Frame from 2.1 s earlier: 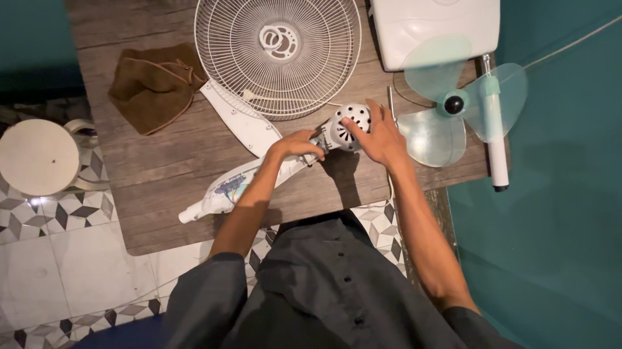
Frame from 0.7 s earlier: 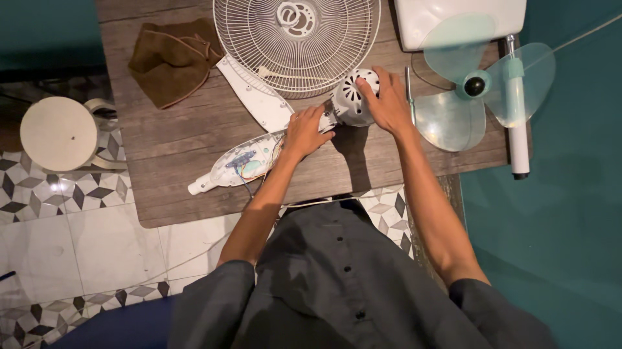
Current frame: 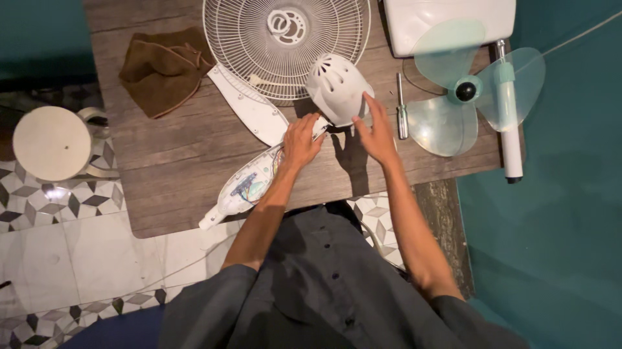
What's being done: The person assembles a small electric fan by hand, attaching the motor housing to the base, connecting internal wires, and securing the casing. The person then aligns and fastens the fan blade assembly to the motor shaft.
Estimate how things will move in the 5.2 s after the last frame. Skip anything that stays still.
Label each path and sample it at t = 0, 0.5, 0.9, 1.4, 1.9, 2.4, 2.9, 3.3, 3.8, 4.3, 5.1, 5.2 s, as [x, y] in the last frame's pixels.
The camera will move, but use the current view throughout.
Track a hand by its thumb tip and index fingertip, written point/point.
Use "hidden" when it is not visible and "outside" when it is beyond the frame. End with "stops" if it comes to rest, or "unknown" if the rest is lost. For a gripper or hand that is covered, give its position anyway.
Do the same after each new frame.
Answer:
white fan neck casing with wiring: [256, 180] [255, 178] [257, 176] [256, 175] [260, 178] [269, 177] [276, 178] [269, 176] [266, 172] [257, 182] [242, 179] [241, 178]
right hand: [355, 119]/[365, 93] [345, 142]/[345, 138] [323, 139]/[325, 128] [341, 144]/[340, 142] [396, 157]/[395, 154] [488, 154]/[493, 153] [483, 151]/[486, 145] [485, 155]/[491, 148] [382, 124]/[406, 99] [345, 127]/[363, 77] [337, 133]/[360, 85] [337, 131]/[362, 82]

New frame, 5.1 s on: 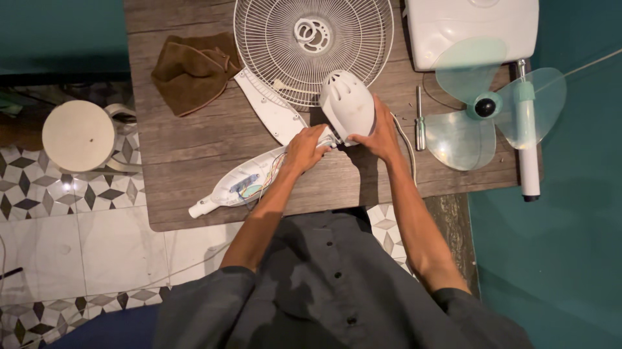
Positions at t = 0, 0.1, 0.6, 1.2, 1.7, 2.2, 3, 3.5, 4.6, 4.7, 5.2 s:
white vented fan motor housing: [347, 105] [346, 104] [341, 102] [362, 119] [368, 133] [369, 137] [377, 140] [377, 138] [386, 137] [386, 136] [384, 142]
white fan neck casing with wiring: [253, 179] [251, 178] [256, 177] [248, 159] [256, 147] [252, 148] [252, 167] [260, 170] [273, 164] stops
left hand: [329, 149]/[324, 124] [328, 149]/[325, 124] [327, 148]/[322, 123] [327, 154]/[329, 127] [328, 154]/[335, 131] [301, 158]/[299, 128] [309, 165]/[304, 144] [311, 170]/[306, 140] [246, 192]/[232, 153] stops
right hand: [349, 140]/[374, 94] [349, 138]/[376, 91] [327, 118]/[343, 64] [350, 135]/[381, 93] [350, 152]/[384, 121] [351, 160]/[390, 122] [364, 161]/[398, 122] [364, 160]/[395, 119] [371, 158]/[407, 116] [372, 157]/[407, 115] [373, 166]/[406, 124]

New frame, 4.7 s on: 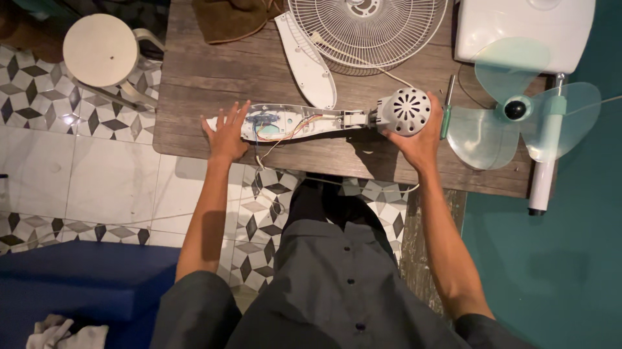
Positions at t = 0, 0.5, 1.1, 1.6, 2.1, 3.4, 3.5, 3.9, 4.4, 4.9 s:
white vented fan motor housing: [404, 112] [402, 119] [407, 115] [405, 116] [406, 109] [406, 103] [406, 102] [407, 105] [408, 104] [414, 103]
white fan neck casing with wiring: [284, 122] [285, 124] [288, 119] [286, 118] [286, 116] [295, 112] stops
long white plastic cover panel: [307, 63] [307, 63] [307, 63] [307, 63] [307, 63] [298, 55] [298, 55] [293, 59] [249, 43] [235, 37]
left hand: [247, 147]/[247, 104] [250, 145]/[249, 105] [257, 141]/[255, 98] [255, 138]/[253, 95] [250, 137]/[218, 93] [292, 73]/[283, 77] [291, 73]/[282, 77] [283, 76]/[277, 77] [247, 57]/[231, 47] [222, 29]/[222, 26]
right hand: [385, 132]/[430, 95] [384, 141]/[427, 103] [385, 135]/[433, 98] [422, 107]/[439, 88] [407, 99]/[424, 84] [410, 93]/[427, 81] [410, 92]/[426, 81] [411, 95]/[427, 83] [412, 94]/[428, 81] [417, 90]/[432, 78]

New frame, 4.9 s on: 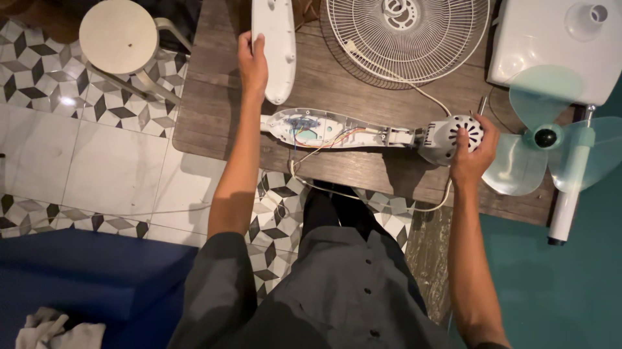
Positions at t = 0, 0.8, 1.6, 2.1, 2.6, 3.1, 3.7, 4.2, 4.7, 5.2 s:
white vented fan motor housing: [453, 139] [461, 148] [464, 147] [463, 147] [461, 139] [448, 134] stops
long white plastic cover panel: [274, 47] [364, 93] [334, 135] [334, 134] [333, 128] [331, 129] [332, 132] [324, 128] [321, 129] [315, 111]
left hand: [260, 36]/[259, 32] [340, 145]/[338, 84] [315, 159]/[337, 116] [322, 158]/[336, 114] [334, 151]/[335, 107] [334, 152]/[334, 108] [334, 153]/[335, 110] [306, 157]/[306, 102] [287, 153]/[276, 108] [298, 165]/[272, 147]
right hand: [460, 128]/[476, 117] [461, 128]/[478, 117] [464, 127]/[480, 117] [463, 131]/[478, 120] [467, 120]/[481, 109] [367, 154]/[374, 109] [350, 157]/[374, 120] [344, 153]/[356, 117] [346, 156]/[356, 116] [344, 144]/[357, 111]

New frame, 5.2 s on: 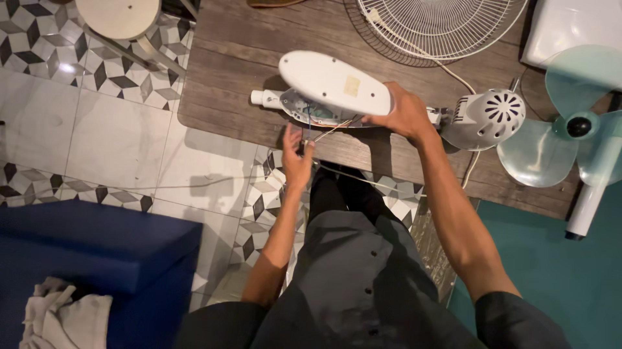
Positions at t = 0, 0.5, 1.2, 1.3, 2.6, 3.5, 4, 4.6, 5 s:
white fan neck casing with wiring: [330, 114] [340, 124] [343, 124] [340, 127] [366, 126] [353, 124] [339, 127] [345, 124] [345, 122]
long white plastic cover panel: [338, 84] [356, 54] [393, 28] [403, 30] [523, 101] [507, 102] stops
white power cord: [379, 185] [373, 181] [380, 193] [380, 196] [398, 200] [398, 205] [374, 187] [375, 167] [374, 164]
left hand: [312, 144]/[287, 123] [315, 158]/[314, 155] [322, 161]/[319, 157] [322, 159]/[320, 156] [324, 146]/[332, 144] [310, 133]/[323, 129] [299, 141]/[284, 107] [330, 126]/[318, 96] [336, 102]/[336, 102]
right hand: [365, 123]/[380, 89] [370, 103]/[392, 77] [386, 75]/[411, 53] [397, 79]/[420, 56] [492, 139]/[527, 128] [331, 174]/[330, 155] [370, 105]/[364, 95] [368, 85]/[365, 79] [359, 78]/[356, 69]

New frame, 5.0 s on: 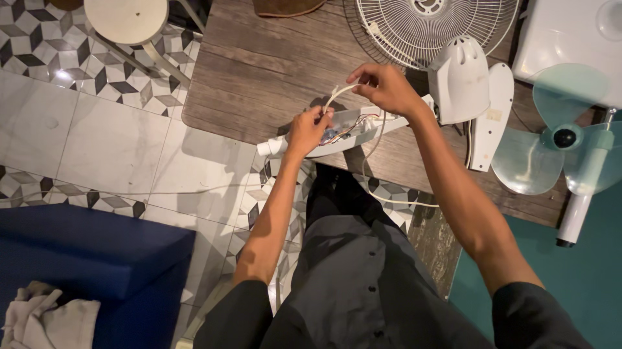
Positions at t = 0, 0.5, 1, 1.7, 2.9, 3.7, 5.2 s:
white power cord: [365, 174] [366, 174] [349, 183] [343, 197] [351, 210] [335, 216] [340, 199]
left hand: [331, 113]/[330, 113] [317, 111]/[307, 107] [315, 117]/[306, 106] [315, 120]/[313, 102] [307, 115]/[306, 105] [306, 134]/[312, 135] [266, 137]/[271, 137]
right hand: [354, 91]/[350, 83] [365, 106]/[356, 89] [357, 122]/[353, 113] [328, 137]/[327, 129] [359, 151]/[351, 140] [336, 128]/[328, 115] [323, 123]/[322, 120]

